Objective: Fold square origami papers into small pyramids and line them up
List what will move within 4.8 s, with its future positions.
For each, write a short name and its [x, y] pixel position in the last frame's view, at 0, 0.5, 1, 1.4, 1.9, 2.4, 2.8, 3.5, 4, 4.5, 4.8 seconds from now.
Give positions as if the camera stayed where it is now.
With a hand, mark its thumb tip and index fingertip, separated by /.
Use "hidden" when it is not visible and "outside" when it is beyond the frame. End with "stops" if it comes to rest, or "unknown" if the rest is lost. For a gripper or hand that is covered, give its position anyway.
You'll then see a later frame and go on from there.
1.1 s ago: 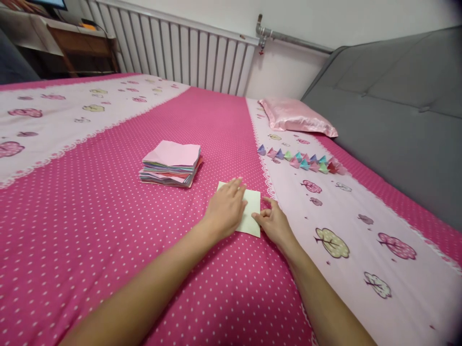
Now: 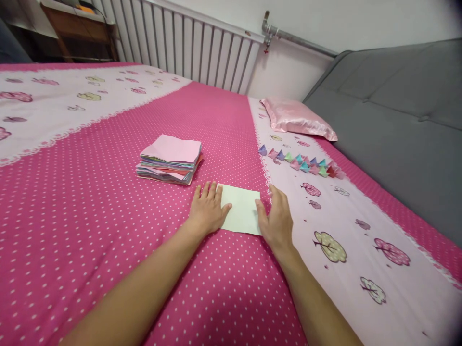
pale green origami paper: [236, 209] [236, 209] [236, 209] [237, 209] [241, 205] [243, 204] [243, 200] [248, 195] [251, 197] [246, 205] [252, 198]
left hand: [231, 204]/[221, 187] [229, 205]/[221, 188] [218, 192]/[216, 183] [220, 196]/[222, 186] [228, 210]/[236, 197] [233, 209]/[238, 195] [236, 205]/[238, 191] [237, 200]/[241, 193] [234, 190]/[234, 187] [232, 183]/[231, 190] [224, 178]/[224, 186]
right hand: [259, 200]/[267, 184] [229, 215]/[234, 195] [266, 204]/[266, 193] [264, 217]/[254, 199] [255, 215]/[252, 205] [259, 211]/[257, 202] [269, 204]/[261, 195] [261, 205]/[260, 200] [269, 201]/[267, 198] [272, 199]/[270, 201] [279, 196]/[277, 199]

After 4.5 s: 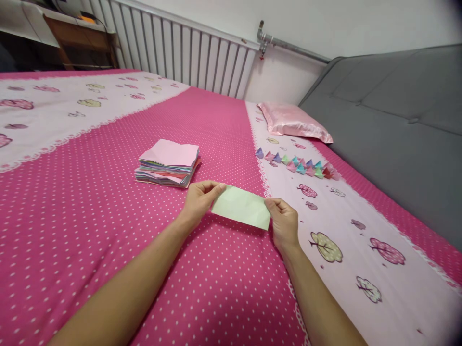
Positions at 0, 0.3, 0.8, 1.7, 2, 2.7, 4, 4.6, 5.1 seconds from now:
pale green origami paper: [242, 207] [248, 200] [234, 198] [237, 217] [245, 197] [246, 199] [247, 227] [247, 207] [247, 208]
left hand: [228, 186]/[227, 192] [220, 180]/[220, 188] [233, 192]/[241, 195] [237, 204]/[243, 203] [237, 199]/[250, 197] [243, 207]/[249, 211] [251, 239]/[247, 248] [248, 218]/[244, 228] [247, 213]/[243, 222]
right hand: [267, 201]/[265, 203] [274, 198]/[272, 201] [240, 231]/[234, 227] [247, 216]/[241, 214] [250, 212]/[248, 208] [250, 209]/[263, 200] [250, 210]/[248, 211] [247, 213]/[251, 201] [254, 206]/[257, 198]

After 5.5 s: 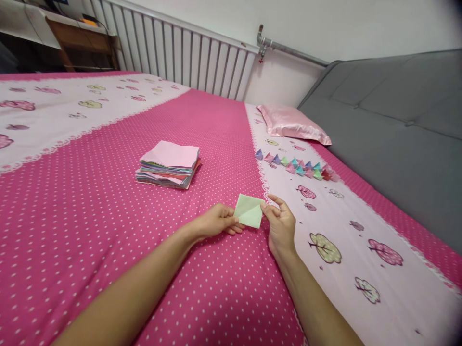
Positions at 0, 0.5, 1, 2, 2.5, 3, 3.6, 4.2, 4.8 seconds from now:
pale green origami paper: [249, 210] [245, 200] [245, 200] [232, 195] [234, 198] [237, 193] [237, 197] [235, 194] [235, 189]
left hand: [247, 220]/[246, 226] [244, 210]/[247, 213] [234, 200]/[244, 209] [234, 196]/[232, 192] [239, 205]/[241, 197] [237, 203]/[242, 198] [244, 209]/[244, 202] [244, 208]/[243, 203] [239, 202]/[235, 203]
right hand: [264, 203]/[270, 196] [250, 209]/[255, 200] [248, 211]/[250, 198] [246, 219]/[244, 202] [247, 219]/[239, 211] [253, 209]/[251, 213] [251, 210]/[262, 208] [260, 205]/[266, 202] [264, 203]/[265, 200]

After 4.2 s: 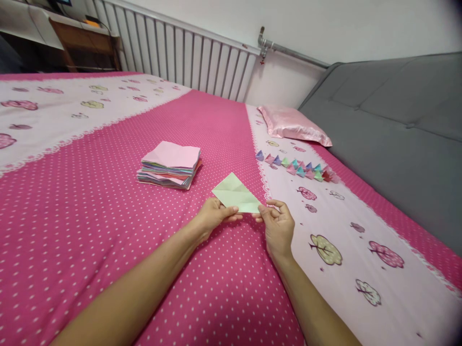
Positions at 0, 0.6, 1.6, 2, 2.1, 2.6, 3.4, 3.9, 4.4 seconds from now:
pale green origami paper: [236, 195] [237, 190] [259, 222] [251, 209] [248, 204] [246, 204] [249, 201] [248, 204] [246, 205]
left hand: [245, 209]/[244, 204] [240, 203]/[236, 204] [244, 226]/[256, 217] [241, 211]/[248, 204] [239, 207]/[246, 200] [237, 210]/[248, 200] [248, 213]/[250, 200] [251, 220]/[247, 218] [251, 220]/[247, 223]
right hand: [262, 205]/[267, 202] [265, 204]/[266, 201] [257, 211]/[262, 195] [252, 215]/[260, 194] [253, 214]/[258, 196] [257, 217]/[248, 210] [255, 211]/[266, 206] [260, 208]/[263, 204] [251, 212]/[250, 221]

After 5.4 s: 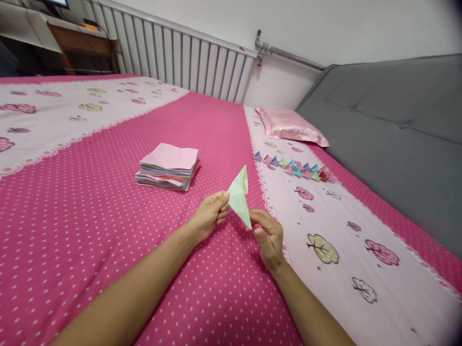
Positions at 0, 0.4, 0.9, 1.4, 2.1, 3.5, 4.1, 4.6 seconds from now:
pale green origami paper: [240, 196] [251, 217] [252, 220] [251, 220] [256, 223] [242, 215] [239, 225] [237, 227]
left hand: [232, 194]/[227, 205] [243, 206]/[238, 217] [246, 209]/[238, 220] [244, 209]/[238, 220] [247, 210]/[244, 216] [234, 208]/[245, 197] [237, 226]/[237, 211] [236, 227]/[234, 211]
right hand: [255, 225]/[241, 218] [278, 207]/[263, 202] [269, 205]/[259, 200] [269, 206]/[259, 206] [244, 218]/[250, 201] [256, 218]/[245, 206] [241, 223]/[238, 208] [242, 227]/[238, 212]

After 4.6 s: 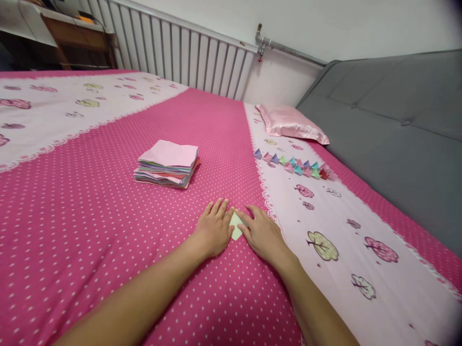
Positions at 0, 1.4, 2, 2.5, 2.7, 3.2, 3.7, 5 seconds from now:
left hand: [235, 225]/[233, 209] [234, 229]/[227, 213] [227, 235]/[226, 219] [227, 222]/[229, 217] [226, 221]/[229, 219] [223, 215]/[218, 218] [228, 219]/[227, 218] [217, 221]/[227, 218]
right hand: [242, 224]/[237, 210] [236, 228]/[235, 208] [238, 247]/[237, 206] [243, 232]/[235, 210] [244, 226]/[236, 215] [243, 219]/[247, 222] [238, 220]/[240, 219] [253, 225]/[240, 215]

